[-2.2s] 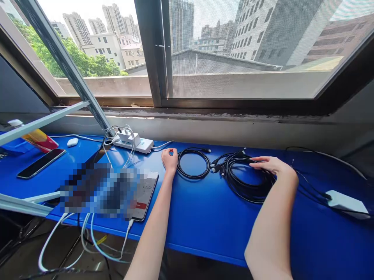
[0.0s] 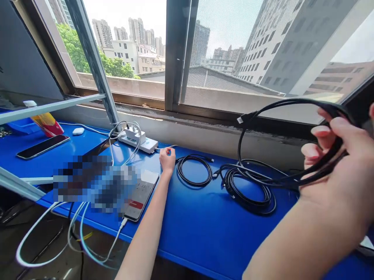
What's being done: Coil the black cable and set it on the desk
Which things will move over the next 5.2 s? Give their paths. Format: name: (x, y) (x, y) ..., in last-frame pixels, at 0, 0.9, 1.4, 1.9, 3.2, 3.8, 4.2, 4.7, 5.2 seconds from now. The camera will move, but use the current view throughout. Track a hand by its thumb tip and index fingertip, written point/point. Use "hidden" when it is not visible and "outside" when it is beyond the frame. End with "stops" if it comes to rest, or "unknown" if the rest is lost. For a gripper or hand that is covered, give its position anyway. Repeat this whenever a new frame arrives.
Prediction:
thick black HDMI cable: (295, 142) (281, 142) (264, 150) (248, 138) (292, 144) (252, 145) (234, 147) (228, 143) (243, 138)
left hand: (171, 148)/(174, 151) (268, 187)/(253, 191) (268, 109)/(259, 135) (222, 93)/(223, 112) (145, 99)/(163, 106) (235, 111)/(243, 129) (232, 109)/(241, 128) (233, 118)/(238, 136) (226, 111)/(229, 99)

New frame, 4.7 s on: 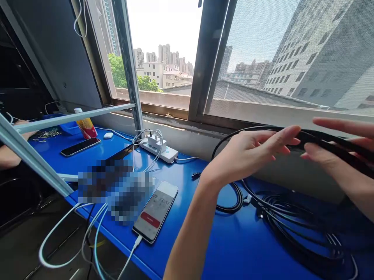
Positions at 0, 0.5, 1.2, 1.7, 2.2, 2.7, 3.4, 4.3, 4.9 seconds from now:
thick black HDMI cable: (292, 163) (317, 159) (360, 152) (333, 167) (342, 148) outside (303, 130) (304, 153) (307, 146)
left hand: (301, 129)/(308, 155) (298, 118)/(295, 104) (299, 119)/(271, 154) (284, 113)/(266, 149) (286, 96)/(261, 137) (305, 147)/(292, 196) (261, 111)/(262, 113) (286, 99)/(266, 120) (348, 108)/(280, 129)

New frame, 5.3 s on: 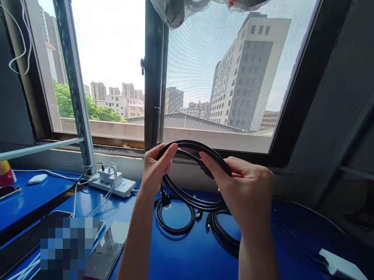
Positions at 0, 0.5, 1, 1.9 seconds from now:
thick black HDMI cable: (197, 175) (201, 178) (178, 194) (177, 211)
left hand: (181, 143)/(172, 157) (191, 144)/(178, 165) (170, 186)/(167, 180) (167, 185)/(165, 184)
right hand: (202, 153)/(219, 186) (201, 163)/(210, 141) (182, 175)/(185, 175) (184, 193)/(186, 191)

